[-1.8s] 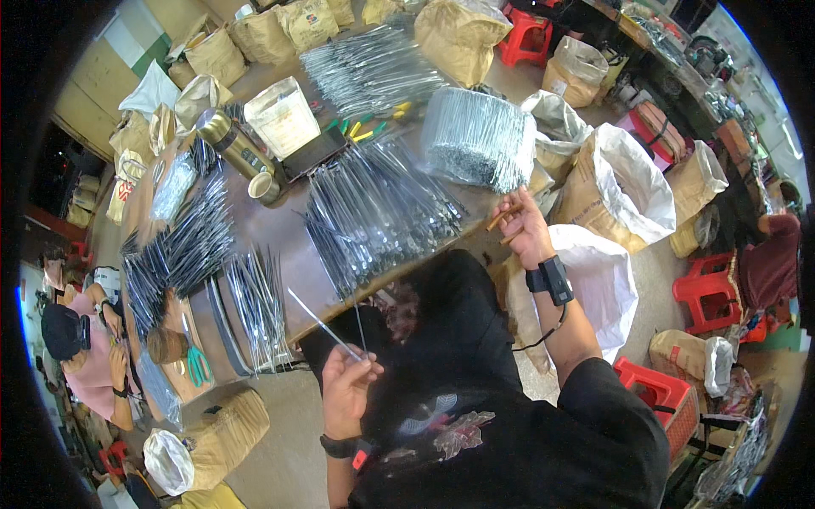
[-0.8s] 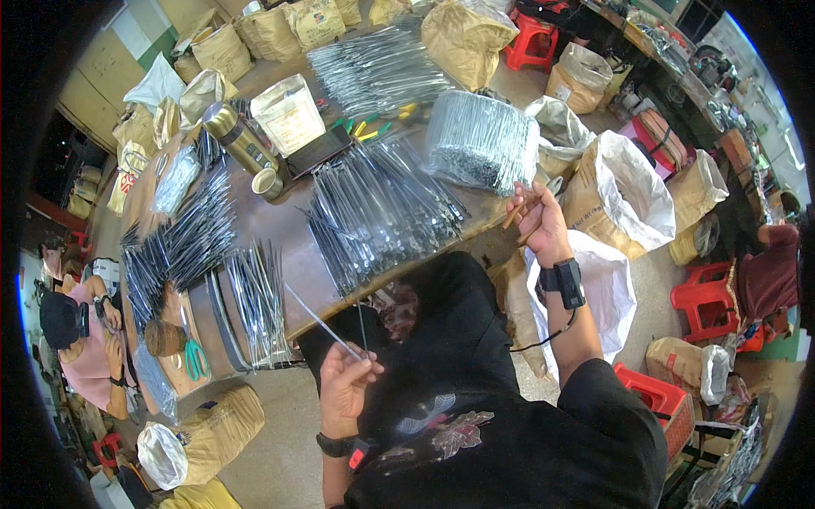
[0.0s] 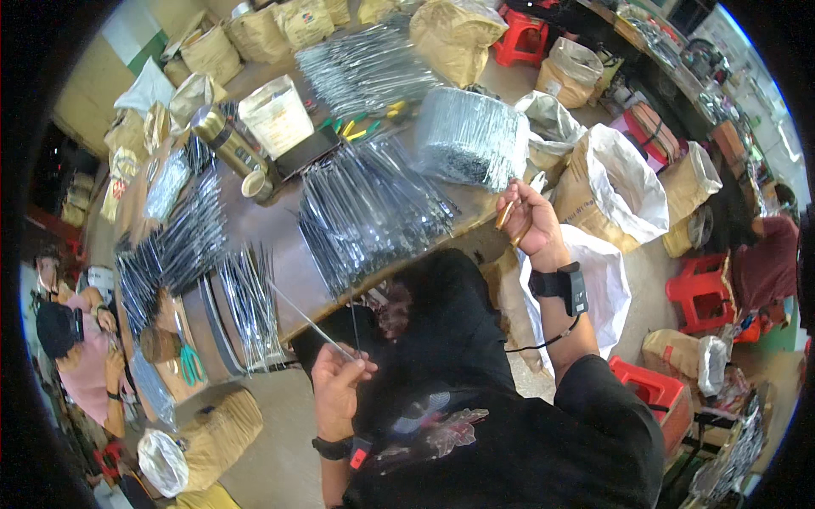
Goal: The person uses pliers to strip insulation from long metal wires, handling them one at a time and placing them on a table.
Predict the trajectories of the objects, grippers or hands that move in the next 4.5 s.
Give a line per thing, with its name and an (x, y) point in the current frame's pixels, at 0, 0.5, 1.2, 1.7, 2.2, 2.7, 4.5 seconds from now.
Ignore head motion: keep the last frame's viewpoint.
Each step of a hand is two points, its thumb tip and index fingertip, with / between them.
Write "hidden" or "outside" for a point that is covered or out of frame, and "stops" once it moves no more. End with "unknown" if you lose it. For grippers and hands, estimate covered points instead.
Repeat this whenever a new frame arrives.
pliers with orange-brown handles: (520, 213) (481, 235) (391, 303) (384, 304) (388, 297) (420, 306) (382, 288)
long thin two-armed metal strip: (322, 333) (314, 337) (317, 335) (323, 342) (354, 326) (385, 304) (374, 301)
left hand: (361, 358)/(350, 348) (351, 356)/(340, 347) (355, 360)/(345, 350) (361, 359)/(352, 350) (367, 356)/(357, 346) outside (341, 368)/(360, 372)
right hand: (517, 179)/(512, 180) (487, 197)/(479, 197) (392, 328)/(383, 319) (373, 329)/(367, 319) (371, 323)/(368, 320) (410, 291)/(414, 293) (376, 283)/(376, 287)

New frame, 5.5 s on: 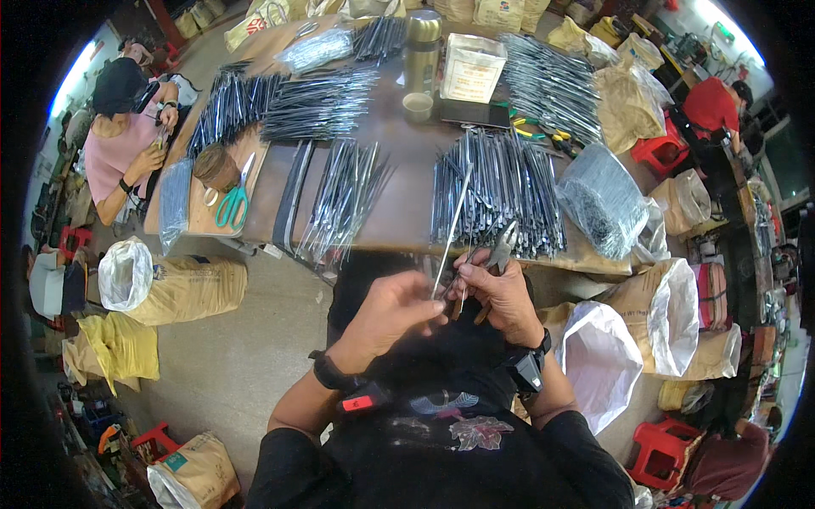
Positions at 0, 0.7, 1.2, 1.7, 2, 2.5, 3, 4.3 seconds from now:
pliers with orange-brown handles: (494, 261) (513, 262) (502, 268) (526, 255) (505, 261) (500, 263) (503, 268) (486, 265)
long thin two-armed metal strip: (446, 252) (418, 244) (414, 247) (398, 253) (427, 262) (436, 266) (448, 259) (447, 314)
left hand: (439, 301)/(442, 288) (428, 284)/(428, 273) (430, 288)/(431, 277) (421, 293)/(421, 278) (435, 308)/(441, 288) (442, 311)/(448, 297) (447, 310)/(449, 283) (434, 283)/(435, 274)
right hand: (465, 264)/(463, 260) (491, 254)/(497, 251) (467, 267)/(476, 265) (501, 240)/(502, 231) (480, 254)/(482, 244) (472, 262)/(472, 253) (474, 263)/(481, 262) (458, 264)/(461, 258)

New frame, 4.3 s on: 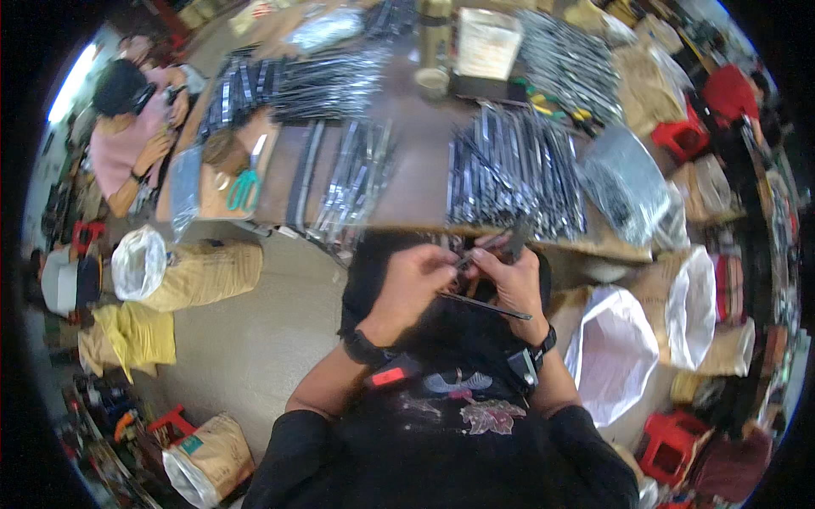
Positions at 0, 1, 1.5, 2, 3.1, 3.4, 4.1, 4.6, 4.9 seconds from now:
pliers with orange-brown handles: (509, 251) (522, 265) (524, 262) (523, 251) (532, 261) (531, 260) (547, 292) (498, 286) (496, 286)
long thin two-armed metal strip: (469, 300) (497, 309) (509, 287) (508, 269) (502, 272) (503, 267) (500, 308) (492, 313) (499, 310)
left hand: (456, 268)/(457, 258) (467, 268)/(469, 259) (479, 266)/(482, 264) (472, 260)/(475, 257) (486, 269)/(488, 267) (484, 270)/(486, 271) (468, 267)/(472, 259) stops
right hand: (481, 249)/(484, 243) (495, 255)/(494, 257) (496, 251)/(501, 255) (489, 244)/(491, 246) (502, 252)/(503, 252) (503, 252)/(501, 253) (559, 290)/(544, 275) (489, 320)/(483, 270) (494, 313)/(491, 260)

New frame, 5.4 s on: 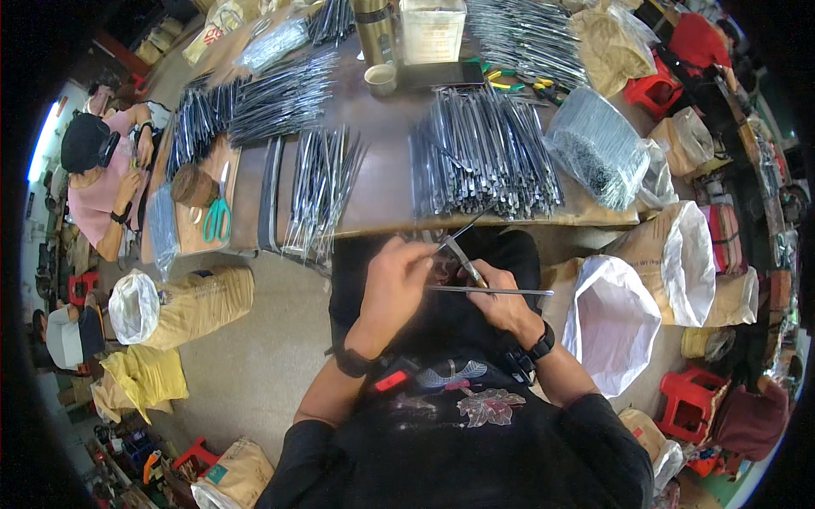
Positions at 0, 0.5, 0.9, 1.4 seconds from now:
long thin two-armed metal strip: (471, 289) (474, 288) (480, 281) (456, 231)

